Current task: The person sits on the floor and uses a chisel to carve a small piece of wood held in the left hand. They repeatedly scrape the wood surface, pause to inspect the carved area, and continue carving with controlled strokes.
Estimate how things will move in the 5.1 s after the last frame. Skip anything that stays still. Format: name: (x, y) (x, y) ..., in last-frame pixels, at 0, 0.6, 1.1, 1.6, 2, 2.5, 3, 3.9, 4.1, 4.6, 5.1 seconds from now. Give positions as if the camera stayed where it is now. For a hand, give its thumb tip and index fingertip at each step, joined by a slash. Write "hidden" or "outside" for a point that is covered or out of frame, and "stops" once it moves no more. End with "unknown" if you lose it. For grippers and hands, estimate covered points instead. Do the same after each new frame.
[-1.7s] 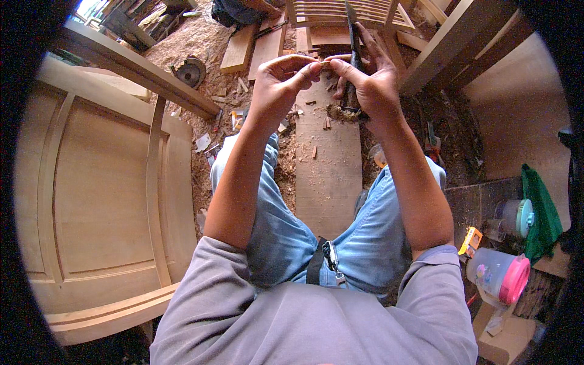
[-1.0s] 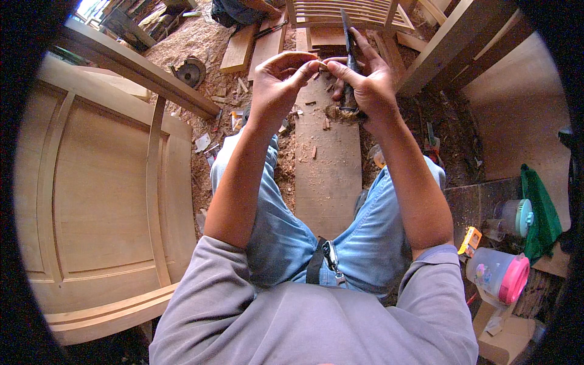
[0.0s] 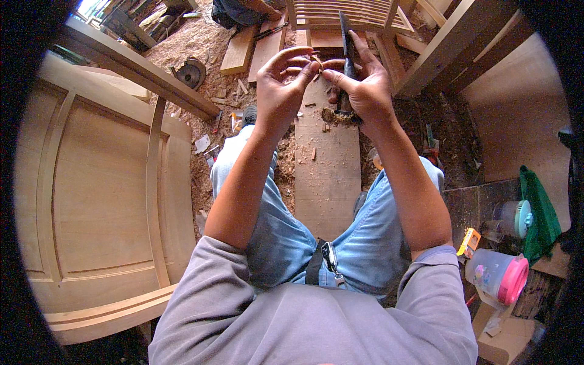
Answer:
chisel with frayed wooden handle: (349, 68) (349, 66) (349, 66) (350, 66) (349, 65) (350, 65) (316, 93) (320, 86) (314, 93) (353, 68) (323, 85)
small sliver of wood: (318, 63) (318, 62) (318, 62) (318, 61) (318, 61) (316, 60) (277, 49) (279, 48) (275, 50) (293, 52) (294, 59)
left hand: (320, 67)/(314, 53) (320, 66)/(315, 53) (319, 64)/(315, 54) (320, 64)/(316, 55) (320, 65)/(315, 55) (313, 60)/(314, 56) (277, 52)/(280, 48) (278, 53)/(280, 52) (275, 54)/(278, 52) (291, 54)/(293, 52) (289, 64)/(294, 57)

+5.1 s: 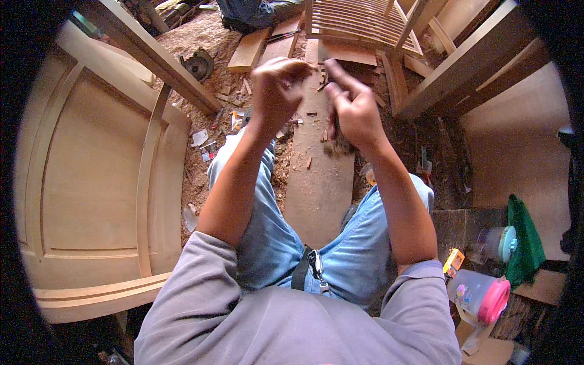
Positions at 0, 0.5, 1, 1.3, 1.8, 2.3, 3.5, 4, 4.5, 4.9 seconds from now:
chisel with frayed wooden handle: (333, 97) (330, 97) (377, 88) (325, 98) (327, 103) (358, 89) (330, 103) (381, 75) (327, 100) (326, 100)
small sliver of wood: (310, 68) (293, 54) (312, 62) (287, 54) (286, 60) (306, 57) (293, 58) (318, 69) (286, 51) (290, 53)
left hand: (306, 71)/(311, 65) (289, 58)/(294, 56) (308, 66)/(312, 65) (282, 57)/(288, 56) (284, 61)/(287, 60) (301, 57)/(307, 57) (291, 60)/(291, 58) (312, 72)/(315, 65) (282, 55)/(287, 53) (288, 55)/(293, 53)
right hand: (330, 85)/(330, 61) (323, 97)/(315, 70) (376, 66)/(381, 47) (318, 100)/(310, 72) (318, 103)/(309, 78) (356, 69)/(354, 45) (319, 94)/(312, 73) (386, 56)/(394, 42) (317, 96)/(310, 71) (317, 96)/(311, 71)

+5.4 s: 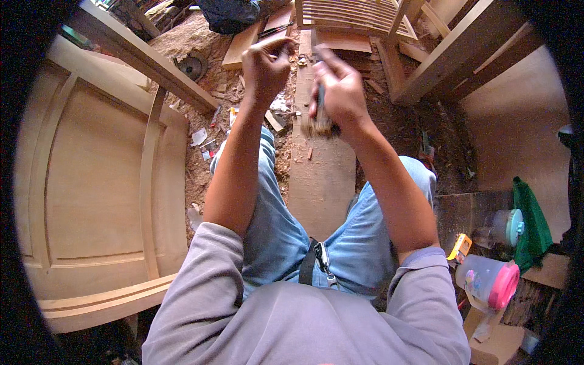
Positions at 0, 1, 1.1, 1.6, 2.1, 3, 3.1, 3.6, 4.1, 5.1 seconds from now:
chisel with frayed wooden handle: (320, 84) (322, 88) (316, 90) (319, 87) (349, 69) (324, 87) (325, 87) (358, 70) (318, 90) (320, 89)
small sliver of wood: (292, 42) (283, 45) (285, 44) (281, 35) (302, 54) (283, 45) (283, 46) (296, 49) (278, 44) (278, 44)
left hand: (291, 46)/(296, 42) (282, 49)/(285, 47) (283, 49)/(286, 46) (270, 44)/(279, 42) (294, 50)/(300, 51) (282, 46)/(287, 48) (283, 47)/(285, 47) (289, 50)/(291, 51) (276, 47)/(284, 49) (275, 45)/(283, 50)
right hand: (315, 62)/(312, 49) (310, 82)/(302, 59) (311, 75)/(307, 52) (309, 82)/(301, 57) (351, 40)/(341, 51) (314, 83)/(303, 60) (313, 81)/(304, 58) (359, 48)/(364, 38) (309, 85)/(300, 62) (313, 84)/(304, 62)

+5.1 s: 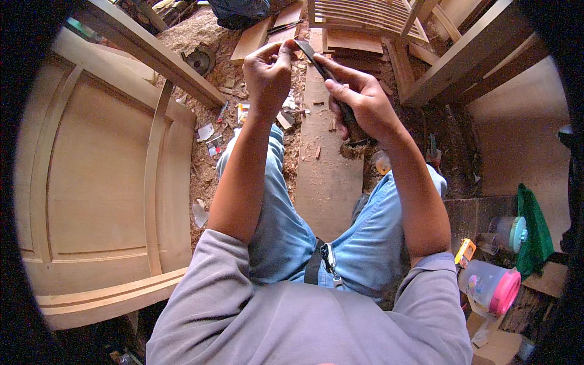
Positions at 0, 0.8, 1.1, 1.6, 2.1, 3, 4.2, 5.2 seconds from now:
chisel with frayed wooden handle: (335, 89) (336, 87) (340, 90) (365, 81) (343, 89) (346, 89) (332, 98) (339, 85)
left hand: (289, 42)/(297, 47) (280, 39)/(294, 47) (290, 44)/(300, 50) (295, 43)/(306, 53) (290, 41)/(300, 53) (286, 41)/(298, 48) (286, 55)/(292, 58) (288, 47)/(299, 53)
right hand: (329, 84)/(319, 61) (332, 81)/(320, 56) (330, 87)/(318, 67) (362, 62)/(353, 37) (334, 80)/(320, 64) (338, 86)/(323, 64) (321, 91)/(309, 65) (328, 77)/(321, 52)

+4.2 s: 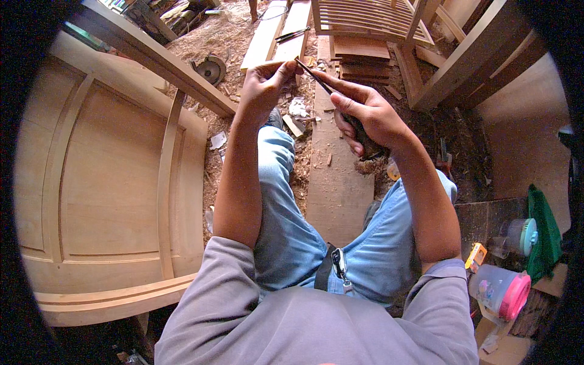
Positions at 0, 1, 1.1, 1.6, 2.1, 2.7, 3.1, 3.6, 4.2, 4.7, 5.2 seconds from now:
chisel with frayed wooden handle: (339, 106) (346, 93) (343, 100) (346, 104) (351, 93) (340, 100) (369, 81) (335, 103) (362, 93) (346, 99) (379, 82)
small sliver of wood: (296, 59) (299, 51) (299, 50) (301, 59) (300, 53) (301, 56) (316, 63) (302, 56) (311, 53) (307, 54) (319, 55)
left hand: (294, 65)/(301, 68) (296, 56)/(307, 63) (295, 54)/(305, 60) (300, 64)/(307, 67) (298, 56)/(308, 62) (301, 62)/(297, 57) (313, 66)/(310, 61) (301, 61)/(299, 55) (308, 57)/(306, 51) (306, 58)/(306, 52) (317, 60)/(316, 55)
right hand: (329, 99)/(317, 75) (335, 85)/(328, 61) (333, 92)/(322, 67) (330, 94)/(316, 71) (341, 81)/(333, 54) (332, 97)/(320, 71) (369, 64)/(373, 48) (330, 94)/(318, 72) (357, 74)/(344, 51) (339, 89)/(324, 70) (377, 65)/(376, 50)

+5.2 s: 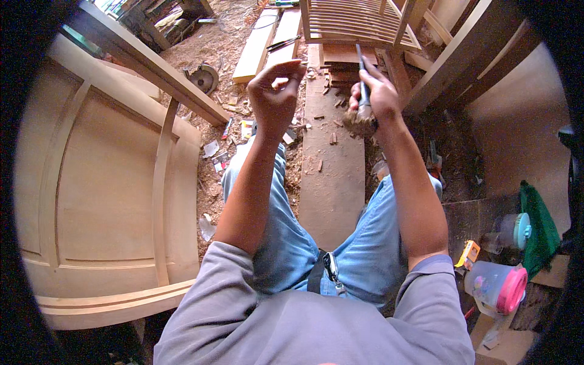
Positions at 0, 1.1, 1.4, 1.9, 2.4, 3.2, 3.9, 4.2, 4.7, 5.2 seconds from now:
chisel with frayed wooden handle: (363, 88) (324, 103) (352, 89) (330, 99) (375, 74) (356, 87) (322, 105) (324, 105) (337, 99) (327, 106)
small sliver of wood: (304, 64) (288, 62) (308, 71) (292, 61) (323, 79) (313, 76) (287, 63) (290, 66) (302, 66) (289, 64)
left hand: (301, 68)/(301, 63) (284, 63)/(293, 68) (303, 75)/(309, 78) (289, 64)/(303, 71) (318, 80)/(321, 89) (308, 79)/(311, 78) (285, 68)/(286, 68) (288, 70)/(289, 68) (298, 70)/(298, 67) (289, 68)/(290, 66)
right hand: (361, 71)/(360, 56) (316, 105)/(304, 83) (351, 69)/(352, 54) (322, 92)/(312, 70) (373, 57)/(377, 39) (353, 68)/(353, 50) (315, 103)/(304, 82) (316, 101)/(305, 82) (330, 88)/(323, 66) (314, 95)/(305, 76)

